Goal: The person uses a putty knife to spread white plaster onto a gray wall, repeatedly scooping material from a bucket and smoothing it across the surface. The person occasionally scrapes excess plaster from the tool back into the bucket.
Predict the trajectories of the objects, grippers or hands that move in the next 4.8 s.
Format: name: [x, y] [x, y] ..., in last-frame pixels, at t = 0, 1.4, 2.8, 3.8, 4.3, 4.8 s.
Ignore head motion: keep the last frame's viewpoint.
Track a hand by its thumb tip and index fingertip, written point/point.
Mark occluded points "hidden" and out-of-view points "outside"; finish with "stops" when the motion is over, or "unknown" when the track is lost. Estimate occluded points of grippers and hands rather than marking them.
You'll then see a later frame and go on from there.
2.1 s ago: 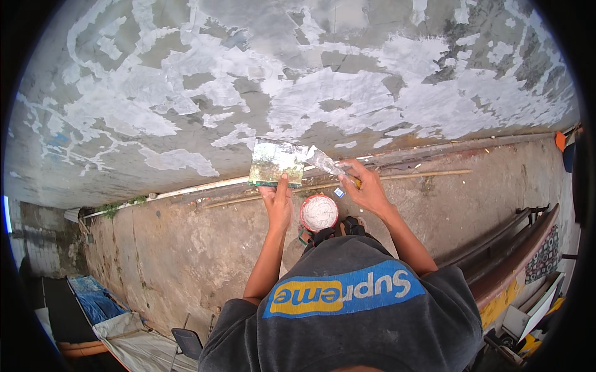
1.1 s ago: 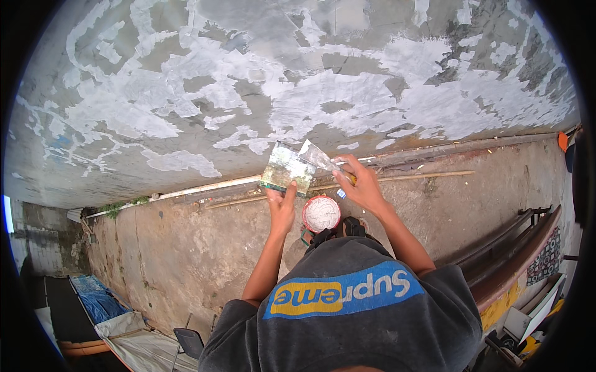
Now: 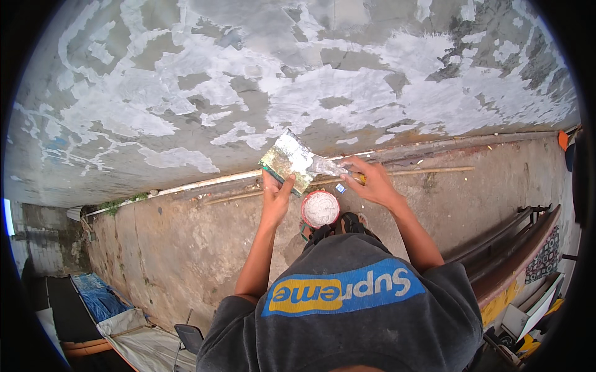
wide rectangular metal scraper with green grip: [288, 162] [252, 170] [279, 170] stops
putty knife with yellow handle: [335, 169] [338, 45] [350, 40] [354, 32] [358, 17] outside
left hand: [292, 175]/[275, 155] [245, 172]/[245, 154] [271, 172]/[275, 158] [272, 174]/[273, 160] [272, 171]/[274, 157] [274, 170]/[276, 155]
right hand: [344, 178]/[344, 162] [316, 64]/[335, 52] [363, 42]/[363, 39] [366, 31]/[367, 30] [369, 13]/[375, 15] outside

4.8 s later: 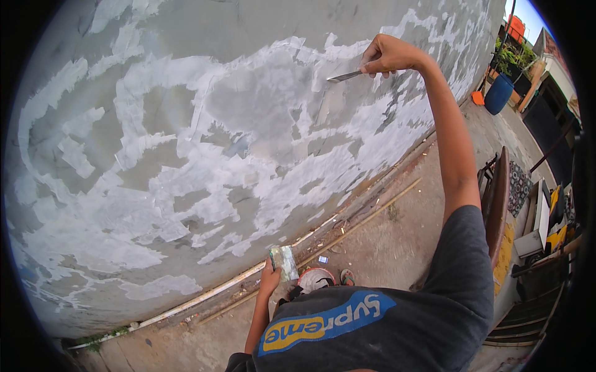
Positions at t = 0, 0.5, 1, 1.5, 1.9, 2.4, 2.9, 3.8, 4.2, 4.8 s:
wide rectangular metal scraper with green grip: [284, 263] [298, 232] [305, 228] [303, 219] [302, 223] [302, 215] [316, 245] [306, 237] [304, 236] [301, 223]
putty knife with yellow handle: [354, 73] [334, 229] [367, 212] [350, 233] [353, 215] [345, 223] [370, 221] [345, 198] [360, 220] [349, 211]
left hand: [279, 268]/[273, 253] [287, 236]/[287, 218] [295, 230]/[301, 213] [294, 224]/[299, 213] [294, 224]/[311, 212] [295, 221]/[313, 211] [308, 237]/[315, 226] [299, 231]/[303, 224] [294, 231]/[300, 221] [292, 226]/[297, 210]
right hand: [368, 73]/[371, 75] [339, 224]/[335, 230] [375, 218]/[367, 216] [366, 237]/[355, 229] [365, 209]/[358, 215] [352, 218]/[352, 228] [374, 214]/[378, 216] [354, 206]/[345, 201] [377, 221]/[365, 215] [357, 216]/[352, 210]

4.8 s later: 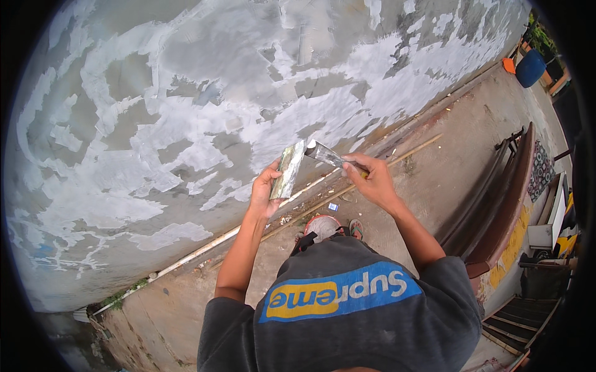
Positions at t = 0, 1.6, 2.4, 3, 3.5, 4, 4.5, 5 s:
wide rectangular metal scraper with green grip: [288, 170] [268, 166] [302, 180] [367, 115] [356, 161] [384, 253] [373, 272] [364, 297]
putty knife with yellow handle: [337, 160] [321, 185] [328, 210] [282, 207] [237, 235] [229, 275] [215, 290] [226, 284]
left hand: [275, 173]/[286, 156] [261, 168]/[270, 162] [295, 183]/[301, 176] [285, 198]/[289, 195] [247, 251]/[243, 245] [234, 290]/[233, 288] [219, 304]/[217, 301] [228, 299]/[226, 296]
right hand: [346, 168]/[342, 160] [334, 195]/[322, 179] [327, 205]/[324, 186] [370, 114]/[367, 108] [367, 148]/[364, 140] [390, 257]/[389, 253] [380, 279]/[378, 274] [366, 302]/[368, 300]

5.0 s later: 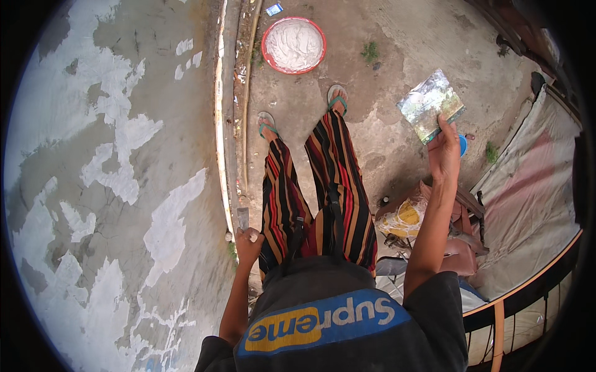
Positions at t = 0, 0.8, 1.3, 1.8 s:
putty knife with yellow handle: [245, 224] [232, 206] hidden hidden
left hand: [262, 236]/[257, 235] [251, 209]/[249, 208] [218, 183]/[221, 184] [230, 176]/[230, 178]

